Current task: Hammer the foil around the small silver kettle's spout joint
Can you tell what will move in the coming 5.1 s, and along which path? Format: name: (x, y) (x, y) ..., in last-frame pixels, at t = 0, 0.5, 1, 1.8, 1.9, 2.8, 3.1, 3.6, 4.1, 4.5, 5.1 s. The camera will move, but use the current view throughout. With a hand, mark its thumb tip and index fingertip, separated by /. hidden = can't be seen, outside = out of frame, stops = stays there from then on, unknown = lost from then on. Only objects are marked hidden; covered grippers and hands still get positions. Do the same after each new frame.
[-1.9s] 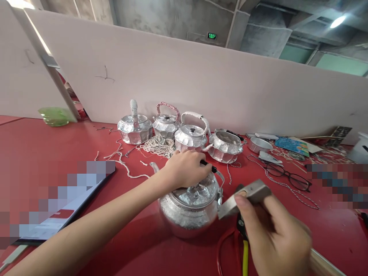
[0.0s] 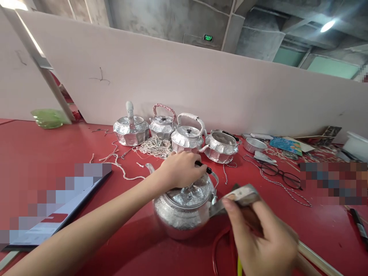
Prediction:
small silver kettle with black handle grip: (183, 205) (186, 204) (184, 205) (186, 204) (183, 205) (186, 213) (189, 214) stops
hammer with darker wooden handle: (238, 203) (232, 199) (229, 201) (233, 202) (227, 203) (209, 206) (212, 214) (214, 208) (209, 207) (213, 205) (225, 206)
left hand: (208, 165)/(200, 168) (208, 165)/(200, 169) (209, 165)/(201, 169) (209, 166)/(202, 168) (210, 167)/(201, 169) (215, 174)/(204, 177) stops
right hand: (221, 204)/(229, 203) (221, 204)/(228, 204) (220, 204)/(227, 205) (219, 206)/(229, 214) (216, 206)/(230, 221) (202, 196)/(207, 196) (201, 195)/(206, 199) (203, 193)/(207, 195) (207, 194)/(208, 197) (208, 195)/(212, 198) (212, 191)/(218, 193)

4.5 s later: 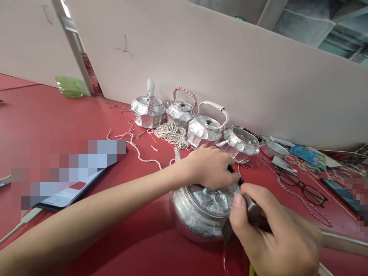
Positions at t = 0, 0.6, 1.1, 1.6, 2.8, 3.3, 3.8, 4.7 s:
hammer with darker wooden handle: (252, 212) hidden (269, 216) hidden hidden hidden hidden (313, 191)
left hand: (241, 176)/(226, 175) (241, 176)/(225, 175) (242, 175)/(225, 175) (241, 175)/(224, 176) (242, 175)/(225, 175) (240, 176)/(224, 176) (241, 175)/(225, 175) (232, 165)/(210, 168)
right hand: (248, 200)/(249, 203) (254, 196)/(257, 199) (256, 196)/(257, 202) (258, 197)/(257, 197) (260, 201)/(261, 201) (257, 199)/(258, 201) (254, 202)/(255, 205) (290, 195)/(311, 171)

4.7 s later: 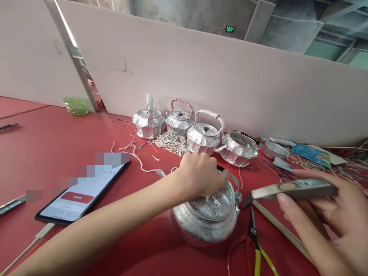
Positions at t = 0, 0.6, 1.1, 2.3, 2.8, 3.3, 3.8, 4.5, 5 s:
small silver kettle with black handle grip: (205, 212) (202, 216) (201, 220) (200, 219) (202, 213) (201, 214) (203, 214) stops
hammer with darker wooden handle: (294, 193) outside (255, 191) stops
hammer with pale wooden handle: (279, 228) (279, 228) outside (327, 220) (304, 218) (274, 230) (279, 227) (264, 231) (262, 237)
left hand: (229, 170)/(209, 174) (237, 179)/(218, 178) (237, 187)/(226, 184) (228, 178)/(214, 182) (230, 173)/(216, 177) (231, 173)/(216, 178) (233, 175)/(217, 176) (234, 179)/(219, 180) (236, 180)/(222, 181)
right hand: (282, 197)/(301, 173) (227, 180)/(229, 173) (274, 226)/(277, 218) (294, 218)/(281, 205) (284, 225)/(276, 207) (281, 240)/(268, 220) (277, 238)/(271, 226) (271, 239)/(265, 222) (271, 246)/(266, 231)

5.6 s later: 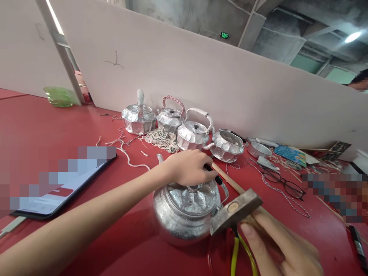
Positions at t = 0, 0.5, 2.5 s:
hammer with pale wooden handle: (240, 215) (239, 214) (232, 226)
right hand: (243, 229)/(239, 215) (243, 228)/(239, 214) (240, 230)/(242, 224)

